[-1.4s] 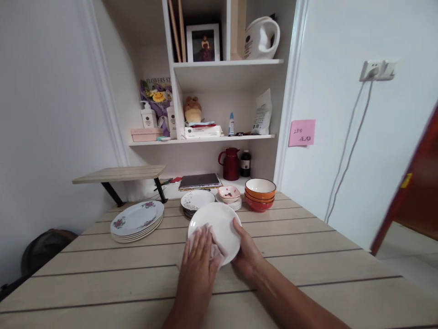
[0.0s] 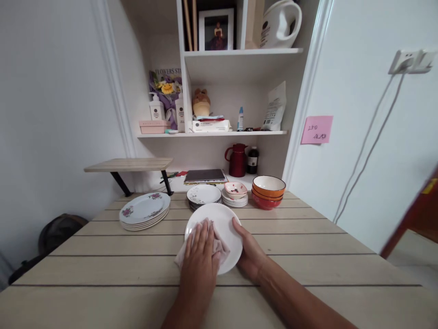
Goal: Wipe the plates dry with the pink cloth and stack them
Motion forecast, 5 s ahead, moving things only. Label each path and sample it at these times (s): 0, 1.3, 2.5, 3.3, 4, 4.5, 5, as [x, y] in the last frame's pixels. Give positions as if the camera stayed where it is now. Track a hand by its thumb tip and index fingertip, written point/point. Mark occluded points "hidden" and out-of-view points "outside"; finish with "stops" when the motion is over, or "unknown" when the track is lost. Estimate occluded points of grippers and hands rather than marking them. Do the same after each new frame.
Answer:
plain white plate: [214, 239] [201, 264] [206, 248] [219, 226] [212, 234] [205, 244] [202, 254]
pink cloth: [204, 247] [205, 246] [192, 247] [207, 247] [226, 258] [222, 256] [200, 242]
left hand: [212, 251]/[213, 226] [214, 249]/[209, 223] [208, 241]/[191, 220] [223, 253]/[214, 226] [232, 268]/[242, 245] [223, 257]/[234, 237] [205, 240]/[202, 220]
right hand: [232, 218]/[215, 224] [219, 234]/[201, 240] [224, 228]/[205, 231] [240, 213]/[225, 214] [233, 218]/[215, 233] [227, 222]/[208, 238] [222, 227]/[203, 233]

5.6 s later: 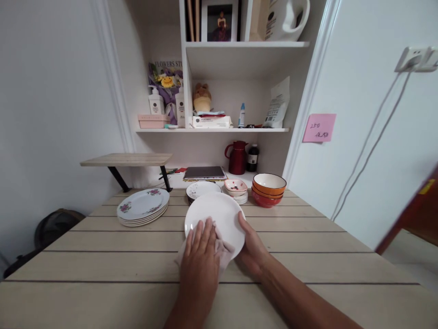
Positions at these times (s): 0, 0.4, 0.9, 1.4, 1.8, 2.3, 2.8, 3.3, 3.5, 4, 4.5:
plain white plate: [215, 228] [200, 260] [210, 237] [204, 254] [206, 239] [220, 219] [205, 237] [220, 220] [232, 210] [215, 224] [212, 232]
pink cloth: [209, 250] [204, 239] [200, 242] [216, 255] [206, 220] [226, 230] [210, 217] [197, 223] [211, 228] [198, 241] [207, 231]
left hand: [215, 249]/[218, 226] [209, 241]/[210, 218] [202, 240]/[197, 219] [217, 250]/[223, 228] [212, 220]/[210, 200] [233, 233]/[236, 212] [215, 218]/[218, 201] [196, 215]/[187, 203] [208, 219]/[200, 202] [222, 230]/[224, 209] [197, 216]/[201, 200]
right hand: [237, 213]/[218, 217] [220, 226]/[201, 234] [231, 218]/[211, 221] [223, 224]/[205, 233] [228, 218]/[210, 218] [240, 210]/[223, 211] [228, 216]/[209, 218] [240, 211]/[225, 213] [253, 206]/[239, 203] [234, 214]/[217, 217] [230, 217]/[213, 218]

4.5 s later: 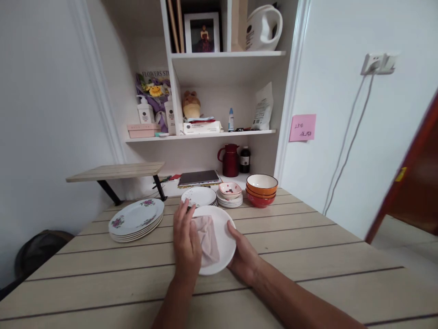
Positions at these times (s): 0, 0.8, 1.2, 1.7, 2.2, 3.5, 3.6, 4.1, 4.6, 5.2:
plain white plate: [210, 239] [207, 245] [219, 229] [215, 237] [219, 224] [210, 238] [215, 230] [212, 240] [213, 236] [231, 211]
pink cloth: [205, 239] [206, 219] [223, 222] [203, 217] [228, 232] [221, 227] [224, 228] [201, 226] [193, 225] [237, 244]
left hand: [194, 225]/[197, 208] [215, 235]/[212, 214] [231, 245]/[235, 241] [211, 238]/[211, 220] [225, 245]/[231, 238] [246, 243]/[238, 214] [250, 254]/[247, 223] [219, 250]/[219, 224] [205, 223]/[203, 208] [241, 247]/[229, 225]
right hand: [227, 222]/[210, 225] [226, 223]/[209, 229] [240, 212]/[221, 216] [233, 216]/[216, 222] [239, 212]/[221, 215] [235, 217]/[217, 218] [239, 212]/[218, 220] [230, 217]/[211, 224] [230, 219]/[213, 222] [247, 209]/[235, 208]

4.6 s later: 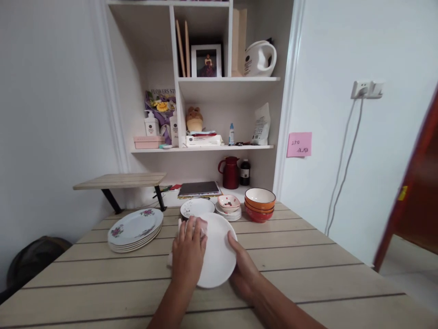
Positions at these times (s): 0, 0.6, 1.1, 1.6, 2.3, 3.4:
plain white plate: [209, 249] [228, 224] [236, 217] [213, 214] [203, 213] [199, 211]
pink cloth: [190, 238] [233, 259] [173, 243] [177, 240] [182, 236] [183, 236]
left hand: [202, 236]/[201, 221] [237, 263]/[226, 239] [177, 243]/[172, 230] unknown
right hand: [227, 233]/[210, 235] [244, 223]/[232, 222] [245, 219]/[247, 214] [218, 212]/[218, 210] [214, 210]/[208, 226] [206, 219]/[203, 226]

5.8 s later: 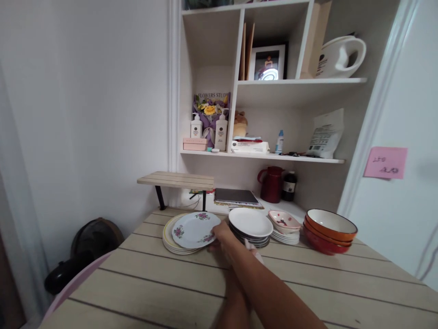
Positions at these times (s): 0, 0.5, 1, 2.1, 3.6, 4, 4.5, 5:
pink cloth: hidden hidden [255, 285] [236, 255] [282, 284] [249, 255] [264, 273] [256, 262]
white plate with purple flowers: hidden [230, 228] [285, 269] [282, 273] [283, 294] [284, 293] [285, 291] [285, 299]

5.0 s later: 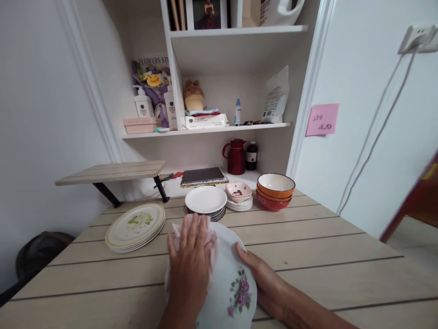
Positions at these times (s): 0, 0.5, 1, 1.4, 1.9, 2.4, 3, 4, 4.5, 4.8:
pink cloth: [196, 244] [206, 253] [213, 233] [226, 241] [208, 235] [231, 247] [206, 238] [228, 250] [201, 240] [225, 247]
white plate with purple flowers: [212, 277] [219, 255] [226, 242] [214, 266] [229, 239] [221, 259] [215, 275] [221, 260] [225, 256] [218, 274]
left hand: [206, 243]/[208, 220] [220, 254]/[219, 229] [212, 252]/[216, 229] [241, 272]/[245, 241] [223, 257]/[223, 231] [255, 295]/[254, 251] [233, 269]/[228, 236] [261, 304]/[257, 255] [226, 261]/[220, 231] [254, 296]/[248, 248]
right hand: [235, 243]/[214, 251] [245, 229]/[225, 234] [253, 225]/[233, 228] [241, 234]/[221, 242] [258, 222]/[239, 224] [247, 229]/[224, 237] [240, 237]/[218, 247] [246, 230]/[224, 240] [250, 229]/[231, 235] [242, 235]/[221, 243]

